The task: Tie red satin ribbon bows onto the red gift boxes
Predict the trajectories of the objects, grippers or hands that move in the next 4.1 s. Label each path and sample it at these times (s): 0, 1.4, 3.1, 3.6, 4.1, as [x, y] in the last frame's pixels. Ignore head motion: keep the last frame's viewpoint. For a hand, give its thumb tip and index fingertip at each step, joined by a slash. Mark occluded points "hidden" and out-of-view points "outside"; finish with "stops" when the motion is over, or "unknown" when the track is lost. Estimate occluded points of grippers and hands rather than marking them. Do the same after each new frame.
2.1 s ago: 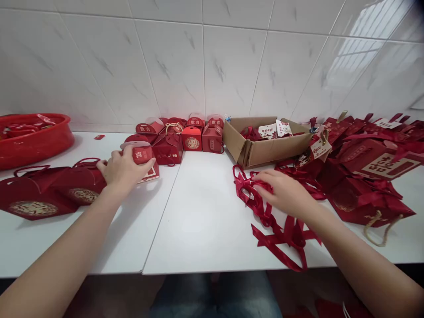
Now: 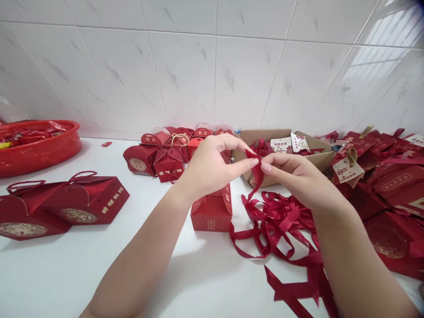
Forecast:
red satin ribbon: [256, 175] hidden [252, 190] [244, 198] [242, 200]

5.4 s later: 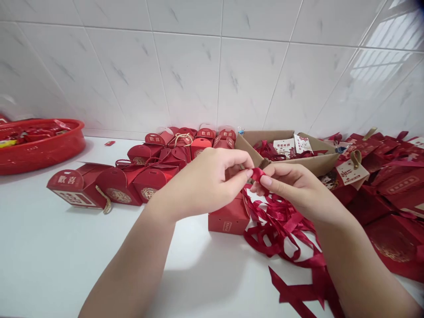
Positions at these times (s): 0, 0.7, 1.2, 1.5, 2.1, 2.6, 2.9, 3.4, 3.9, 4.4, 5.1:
small red gift box: [229, 217] [231, 210] [236, 213] stops
red satin ribbon: [256, 180] [252, 203] [250, 201] [251, 205] [240, 189] [239, 187] [239, 187] [237, 189] [235, 190] [243, 194] [246, 206]
left hand: [251, 173]/[251, 184] [222, 193]/[223, 180] [226, 194]/[227, 183] [234, 182]/[227, 189] [213, 151]/[210, 160] [188, 127]/[188, 136] [170, 115]/[171, 124] [166, 111]/[164, 120] [175, 124]/[170, 111] [226, 100]/[223, 92] [262, 90]/[251, 84]
right hand: [261, 180]/[261, 191] [237, 184]/[235, 195] [236, 183]/[234, 196] [231, 187]/[231, 200] [248, 173]/[251, 179] [271, 201]/[264, 194] [286, 194]/[280, 194] [298, 181]/[293, 173] [296, 155]/[292, 157] [300, 131]/[291, 137] [305, 109]/[291, 118]

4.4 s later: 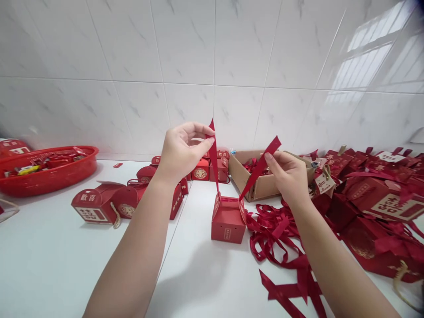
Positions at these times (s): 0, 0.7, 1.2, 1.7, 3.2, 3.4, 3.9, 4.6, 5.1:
red satin ribbon: [229, 199] [233, 207] [232, 209] [233, 206] [236, 170] [237, 173] [234, 173] [255, 195] [255, 180]
left hand: [215, 141]/[213, 137] [235, 135]/[229, 131] [230, 136]/[221, 134] [237, 138]/[229, 136] [239, 157]/[239, 164] [236, 169]/[240, 164] [237, 161]/[236, 153] [220, 176]/[217, 176] [252, 187]/[242, 187]
right hand: [264, 156]/[262, 159] [262, 144]/[259, 147] [260, 145]/[257, 146] [252, 142]/[252, 147] [251, 162]/[253, 174] [254, 164]/[251, 174] [247, 158]/[243, 165] [274, 176]/[270, 183] [272, 166]/[263, 171]

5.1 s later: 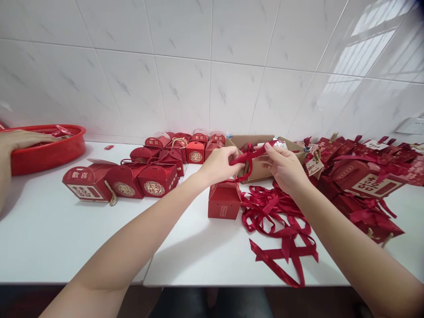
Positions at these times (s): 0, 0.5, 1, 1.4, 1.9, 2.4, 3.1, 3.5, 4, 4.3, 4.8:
red satin ribbon: [248, 158] [242, 156] [234, 154] [227, 183] [224, 189] stops
left hand: [245, 166]/[236, 165] [227, 155]/[229, 151] [213, 140]/[222, 142] [169, 172]/[176, 171] [163, 196]/[168, 194] [220, 194]/[218, 182] [222, 192]/[219, 193] [224, 193]/[220, 187] [214, 196]/[207, 197] [212, 193]/[209, 191] [218, 188]/[206, 187]
right hand: [265, 144]/[256, 149] [260, 142]/[250, 149] [259, 148]/[253, 156] [278, 188]/[279, 199] [285, 204]/[293, 215] [238, 194]/[233, 189] [230, 199]/[224, 187] [228, 195]/[224, 183] [237, 195]/[252, 200] [239, 195]/[245, 199] [238, 189]/[245, 194]

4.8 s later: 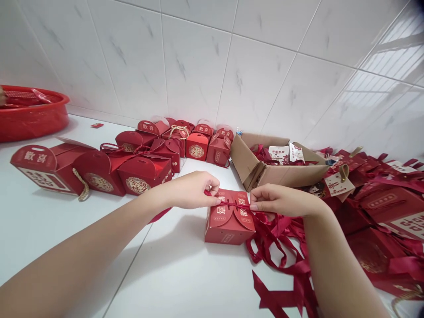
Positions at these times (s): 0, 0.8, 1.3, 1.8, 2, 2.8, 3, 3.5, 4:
small red gift box: [229, 218] [218, 218] [217, 218] [216, 219] [216, 220] [218, 222] [219, 220] [219, 220] [217, 217]
red satin ribbon: [231, 204] [232, 191] [227, 186] [222, 193] [224, 192] [221, 190] [226, 187] stops
left hand: [222, 201]/[206, 198] [221, 194]/[212, 187] [219, 181]/[216, 184] [215, 191]/[203, 187] [216, 199]/[194, 198] [232, 163]/[236, 158] [233, 178]/[227, 177] [222, 187]/[219, 180] [225, 188]/[221, 174]
right hand: [249, 207]/[258, 214] [256, 191]/[245, 192] [240, 193]/[239, 198] [221, 194]/[220, 203] [224, 193]/[218, 201] [217, 196]/[221, 210] [217, 193]/[218, 206] [219, 191]/[230, 186] [223, 188]/[231, 180]

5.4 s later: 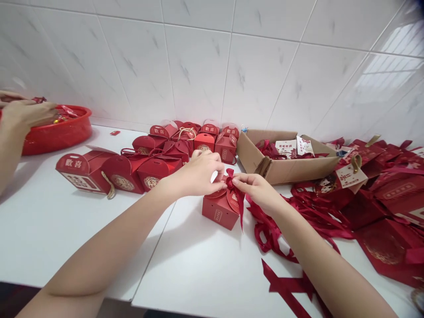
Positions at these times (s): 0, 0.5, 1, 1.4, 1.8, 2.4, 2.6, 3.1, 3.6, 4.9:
left hand: [228, 185]/[218, 184] [226, 184]/[226, 189] [223, 182]/[225, 187] [223, 182]/[221, 187] [222, 182]/[222, 188] [223, 181]/[222, 187] [224, 181]/[224, 187] [218, 178]/[219, 182] [218, 184]/[218, 183] [228, 189]/[219, 183]
right hand: [230, 181]/[231, 190] [230, 184]/[227, 190] [238, 186]/[228, 186] [238, 186]/[229, 179] [241, 189]/[236, 180] [236, 178]/[231, 174] [239, 185]/[229, 178] [242, 189]/[227, 181] [238, 183]/[236, 177] [237, 180]/[240, 181]

